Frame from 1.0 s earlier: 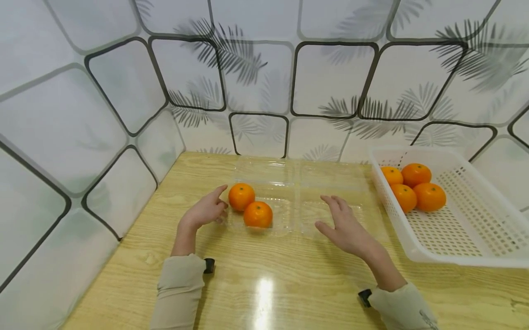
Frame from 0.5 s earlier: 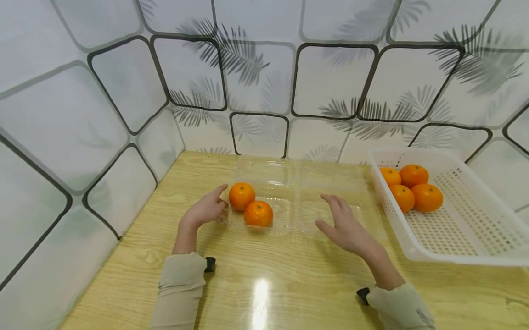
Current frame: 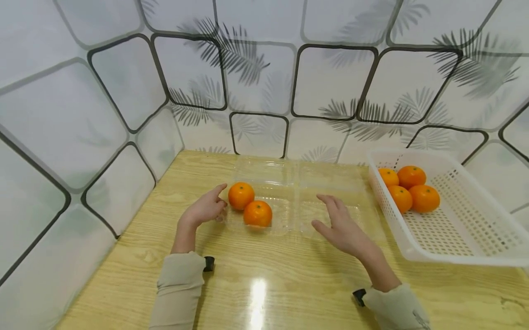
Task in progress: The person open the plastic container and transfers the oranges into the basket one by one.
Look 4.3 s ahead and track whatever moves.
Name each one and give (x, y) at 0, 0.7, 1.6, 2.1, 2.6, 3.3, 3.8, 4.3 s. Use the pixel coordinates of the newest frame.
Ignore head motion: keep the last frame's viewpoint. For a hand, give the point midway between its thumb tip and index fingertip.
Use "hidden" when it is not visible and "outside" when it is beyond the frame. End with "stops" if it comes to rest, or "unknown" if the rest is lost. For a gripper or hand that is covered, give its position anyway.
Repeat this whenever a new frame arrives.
right hand: (315, 209) (294, 206) (257, 203) (256, 202) (254, 205) stops

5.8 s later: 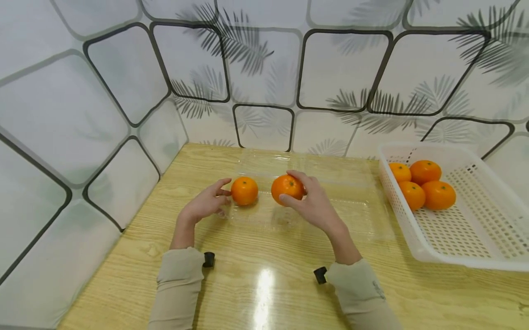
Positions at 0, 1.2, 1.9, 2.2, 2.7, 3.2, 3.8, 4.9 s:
orange: (287, 190) (332, 177) (387, 161) (408, 161) (425, 170) (435, 187) (432, 213) (426, 220)
right hand: (283, 185) (331, 170) (385, 151) (406, 150) (422, 159) (429, 177) (423, 205) (419, 213)

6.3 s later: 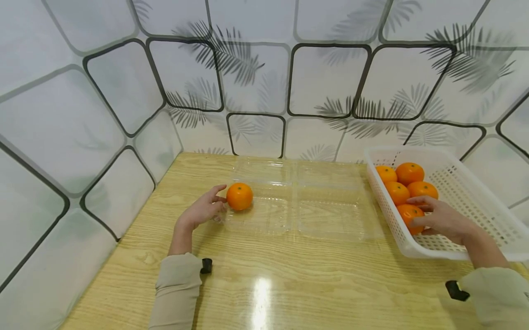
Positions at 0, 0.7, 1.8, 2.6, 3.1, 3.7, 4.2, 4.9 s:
right hand: (407, 213) (414, 210) (384, 195) (336, 195) (340, 199) (346, 200) stops

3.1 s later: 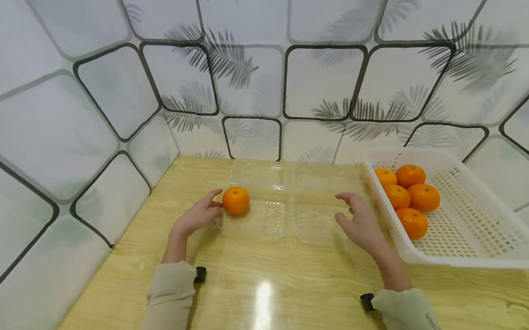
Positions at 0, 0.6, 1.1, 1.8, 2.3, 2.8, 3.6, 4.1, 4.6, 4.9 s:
right hand: (336, 204) (343, 205) (342, 206) (339, 207) (336, 208) (330, 208) (297, 205) (266, 201) (244, 203) (236, 202)

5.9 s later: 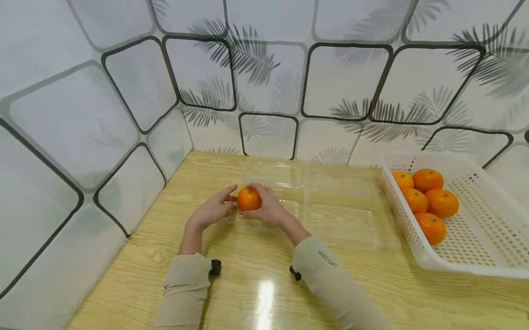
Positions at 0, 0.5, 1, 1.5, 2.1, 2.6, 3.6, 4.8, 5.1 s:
orange: (250, 199) (250, 203) (254, 204) (261, 206) (262, 207) (269, 204) (290, 191) (402, 185) (437, 192)
right hand: (245, 200) (244, 203) (249, 205) (257, 207) (258, 208) (261, 202) (284, 189) (402, 186) (437, 194)

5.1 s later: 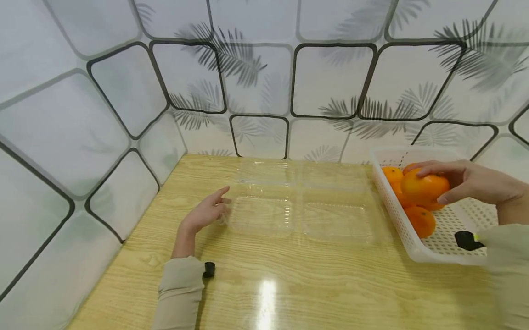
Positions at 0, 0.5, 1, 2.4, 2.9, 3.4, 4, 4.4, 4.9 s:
orange: (425, 187) (457, 200) hidden (453, 217) (450, 221) stops
right hand: (424, 188) (450, 198) unknown

